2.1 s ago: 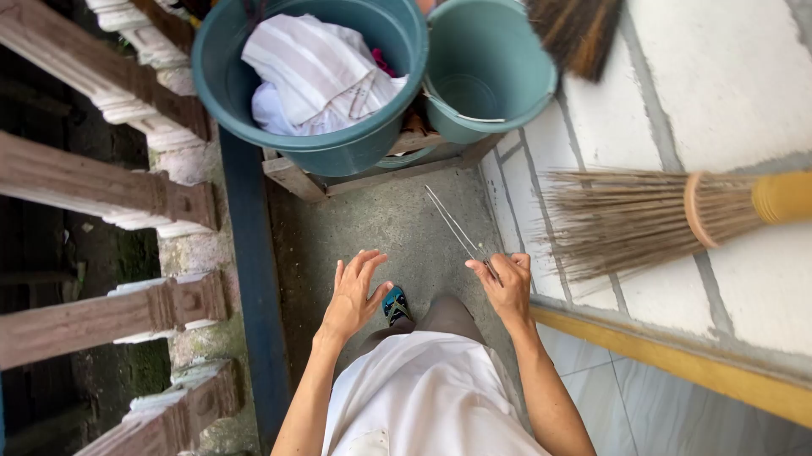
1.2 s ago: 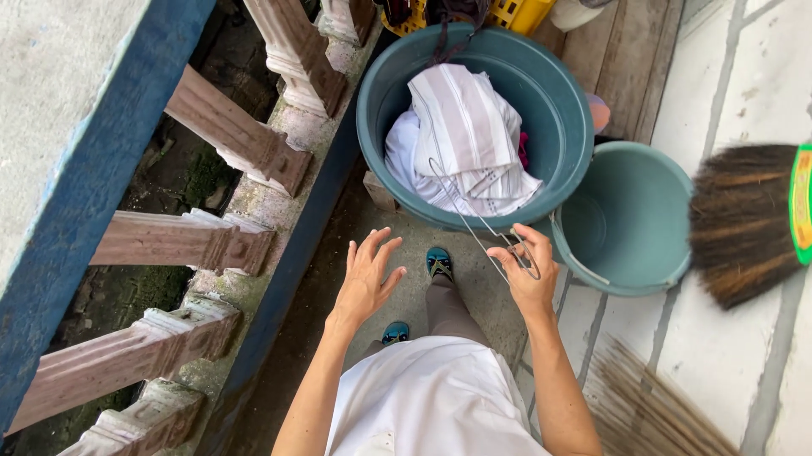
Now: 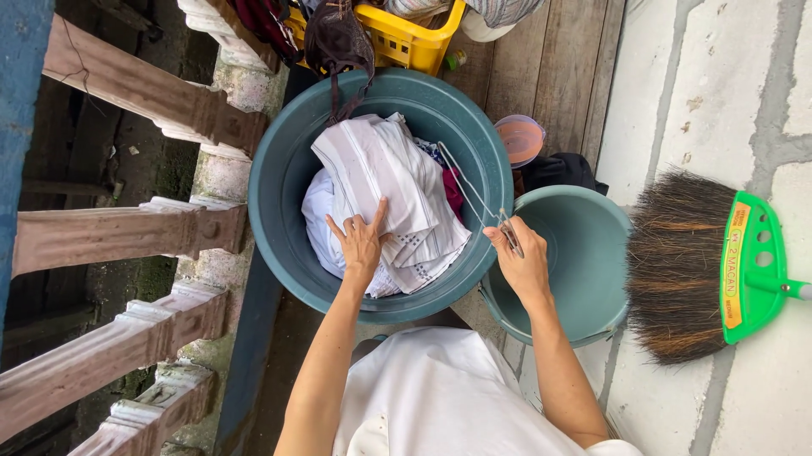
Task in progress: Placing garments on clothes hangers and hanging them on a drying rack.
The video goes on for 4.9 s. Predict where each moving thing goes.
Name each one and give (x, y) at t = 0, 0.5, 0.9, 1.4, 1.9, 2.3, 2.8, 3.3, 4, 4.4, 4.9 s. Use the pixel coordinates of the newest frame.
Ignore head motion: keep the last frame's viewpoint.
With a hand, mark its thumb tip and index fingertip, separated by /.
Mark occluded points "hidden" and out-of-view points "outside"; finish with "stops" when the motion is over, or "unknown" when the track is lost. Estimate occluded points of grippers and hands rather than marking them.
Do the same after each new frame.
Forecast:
wire clothes hanger: (502, 225) (477, 225) (422, 229) (348, 239) (334, 276) (360, 301) (534, 319) (579, 288) (500, 252) (464, 232) (503, 246)
white striped shirt with dotted trim: (391, 190) (388, 194) (353, 209) (329, 245) (338, 283) (342, 294) (418, 271) (437, 237) (442, 209) (437, 211) (429, 220)
left hand: (390, 239)/(384, 199) (375, 226)/(372, 223) (307, 238)/(308, 232) (310, 308)/(311, 302) (309, 384)/(309, 378) (303, 340)/(296, 300) (380, 281)/(371, 244) (408, 260)/(399, 225) (418, 225)/(403, 199) (425, 245)/(413, 210) (413, 281)/(414, 251)
right hand: (484, 227)/(500, 240) (455, 227)/(463, 232) (404, 235)/(416, 228) (339, 268)/(361, 261) (311, 298)/(336, 277) (354, 342)/(382, 324) (508, 343)/(532, 348) (548, 287)/(566, 305) (463, 250)/(479, 250) (431, 256)/(457, 243) (466, 261)/(499, 244)

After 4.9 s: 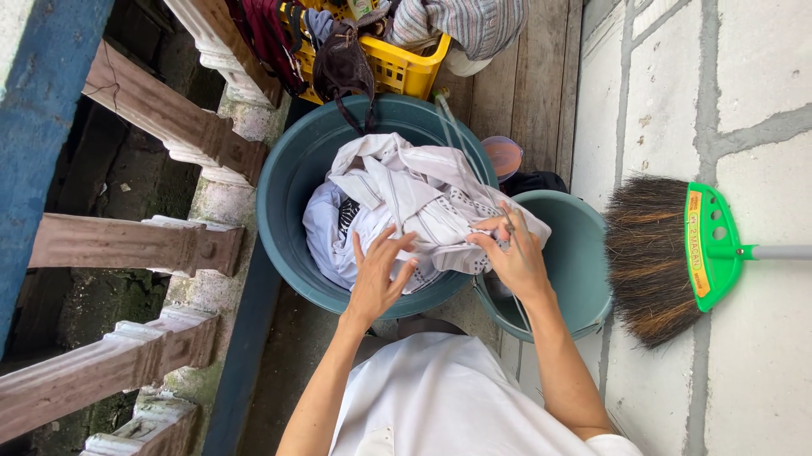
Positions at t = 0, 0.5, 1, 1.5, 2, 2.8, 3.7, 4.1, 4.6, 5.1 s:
wire clothes hanger: (499, 219) (581, 234) (648, 265) (576, 250) (545, 237) (586, 243) (606, 260) (584, 260) (580, 258) (550, 267)
white striped shirt with dotted trim: (431, 203) (451, 212) (497, 221) (495, 215) (493, 204) (483, 223) (491, 215) (488, 221) (478, 231) (472, 230)
left hand: (418, 261)/(417, 235) (404, 234)/(392, 205) (443, 234)/(437, 204) (466, 213)/(457, 201) (495, 231)/(504, 199) (421, 232)/(410, 213) (520, 257)/(529, 248) (510, 277)/(514, 263) (443, 227)/(441, 211) (418, 222)/(416, 205)
right hand: (467, 235)/(495, 217) (551, 242)/(583, 262) (615, 246)/(638, 273) (555, 249)/(572, 265) (514, 237)/(525, 244) (568, 231)/(577, 243) (609, 255)/(596, 253) (586, 255)/(584, 257) (575, 258)/(574, 260) (531, 266)/(545, 272)

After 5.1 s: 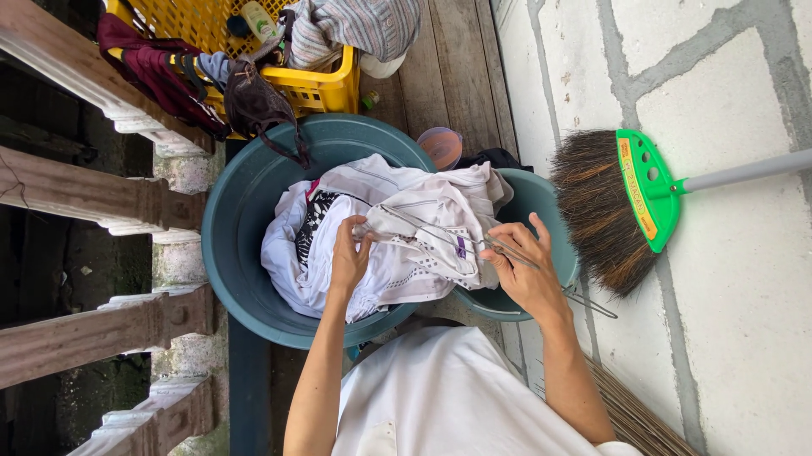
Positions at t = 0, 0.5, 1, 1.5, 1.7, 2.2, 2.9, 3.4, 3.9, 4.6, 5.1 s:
wire clothes hanger: (497, 251) (513, 260) (524, 275) (517, 275) (501, 262) (492, 243) (498, 210) (471, 205) (466, 221) (483, 269) (482, 276)
white striped shirt with dotted trim: (425, 228) (425, 229) (432, 227) (437, 226) (435, 223) (427, 219) (432, 237) (434, 237) (433, 239) (455, 250) (456, 249)
left hand: (371, 235)/(363, 219) (372, 240)/(387, 205) (387, 244)/(412, 204) (399, 252)/(427, 211) (411, 254)/(440, 212) (444, 258)/(468, 214) (435, 227)/(427, 221) (408, 222)/(404, 213) (400, 231)/(399, 222) (408, 267)/(412, 256) (413, 277)/(413, 265)
right hand: (478, 254)/(495, 256) (499, 265)/(515, 267) (505, 281)/(524, 282) (478, 274)/(499, 274) (457, 257)/(480, 255) (481, 241)/(476, 241) (477, 225)/(482, 199) (462, 280)/(458, 269) (441, 298)/(450, 280) (603, 293)/(568, 275) (604, 280)/(575, 282)

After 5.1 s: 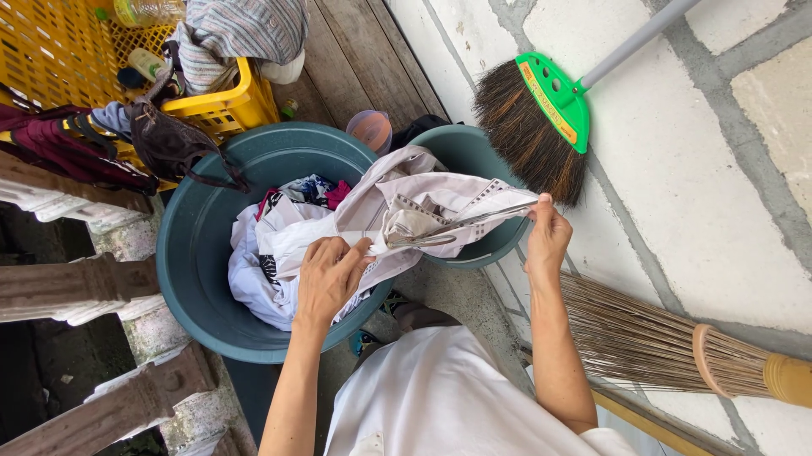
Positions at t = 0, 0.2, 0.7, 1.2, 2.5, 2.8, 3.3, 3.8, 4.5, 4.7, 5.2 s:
wire clothes hanger: (438, 232) (433, 229) (425, 234) (413, 242) (413, 311) (410, 312) (408, 310) (414, 320) stops
white striped shirt with dotted trim: (406, 215) (405, 214) (402, 212) (389, 221) (394, 228) (393, 226) (388, 225) (392, 228) (396, 232) stops
left hand: (373, 254)/(370, 243) (373, 250)/(370, 237) (384, 249)/(384, 238) (363, 255)/(365, 247) (377, 275)/(371, 254) (388, 286)/(397, 267) (382, 274)/(385, 269) (397, 297)/(398, 291) (402, 260)/(406, 251) (407, 254)/(412, 247) (414, 258)/(417, 252)
right hand: (546, 197)/(524, 209) (529, 199)/(524, 198) (471, 215)/(474, 217) (428, 243)/(436, 238) (436, 297)/(440, 293) (433, 295)/(440, 282) (419, 270)/(417, 261) (430, 272)/(424, 262) (420, 257)/(422, 253) stops

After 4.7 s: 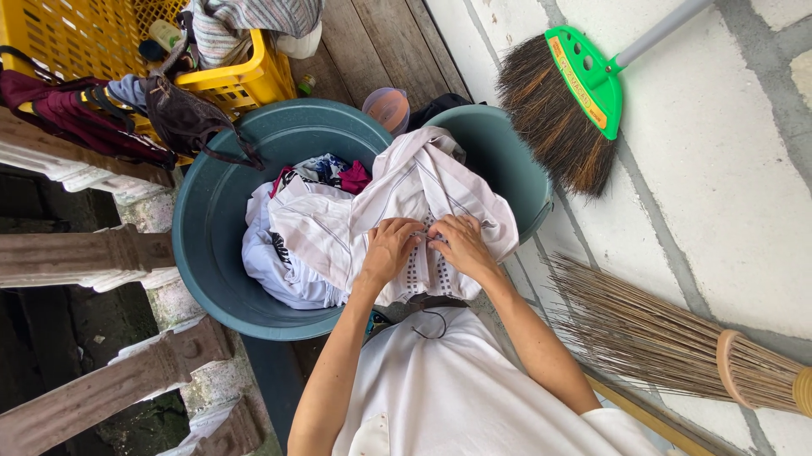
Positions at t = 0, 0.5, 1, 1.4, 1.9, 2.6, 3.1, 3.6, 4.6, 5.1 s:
wire clothes hanger: (425, 304) (426, 305) (426, 305) (426, 305) (425, 307) (424, 307) (423, 307) (425, 302) (420, 304) (410, 239)
left hand: (419, 237)/(424, 230) (425, 241)/(430, 236) (421, 245)/(426, 239) (423, 242)/(427, 241) (427, 242)/(428, 241) (428, 240)/(427, 239) (426, 239)/(424, 237) (421, 232)/(420, 231) (353, 261)/(342, 264) (332, 230)/(323, 227)
right hand: (430, 246)/(433, 238) (434, 244)/(437, 239) (435, 242)/(433, 237) (430, 240)/(439, 240) (430, 247)/(439, 246) (432, 245)/(433, 245) (430, 247)/(429, 249) (427, 281)/(428, 280) (458, 265)/(455, 261) (470, 229)/(481, 224)

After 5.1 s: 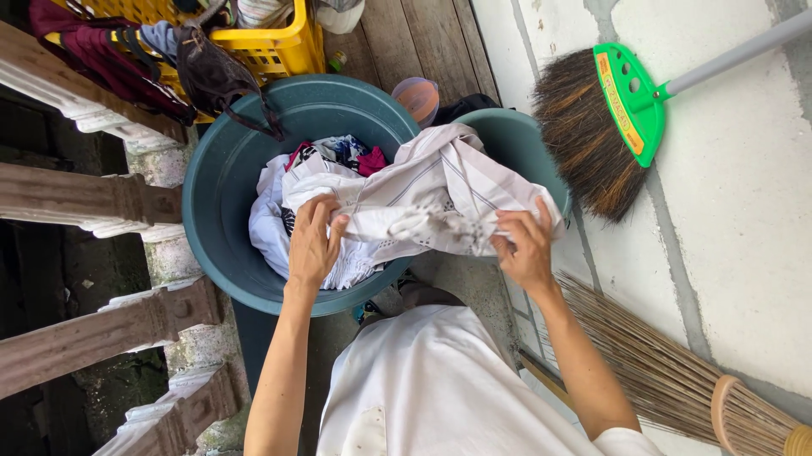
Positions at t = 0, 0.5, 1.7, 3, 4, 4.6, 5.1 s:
wire clothes hanger: (425, 234) (584, 95) (536, 97) (374, 257) outside outside outside
white striped shirt with dotted trim: (425, 200) (476, 139) (450, 120) (277, 327) outside outside outside
left hand: (349, 214)/(340, 209) (377, 205)/(354, 171) (406, 216)/(397, 225) outside outside outside outside
right hand: (486, 234)/(496, 230) (571, 145)/(577, 157) (528, 138)/(535, 150) (362, 282)/(380, 271) outside outside outside

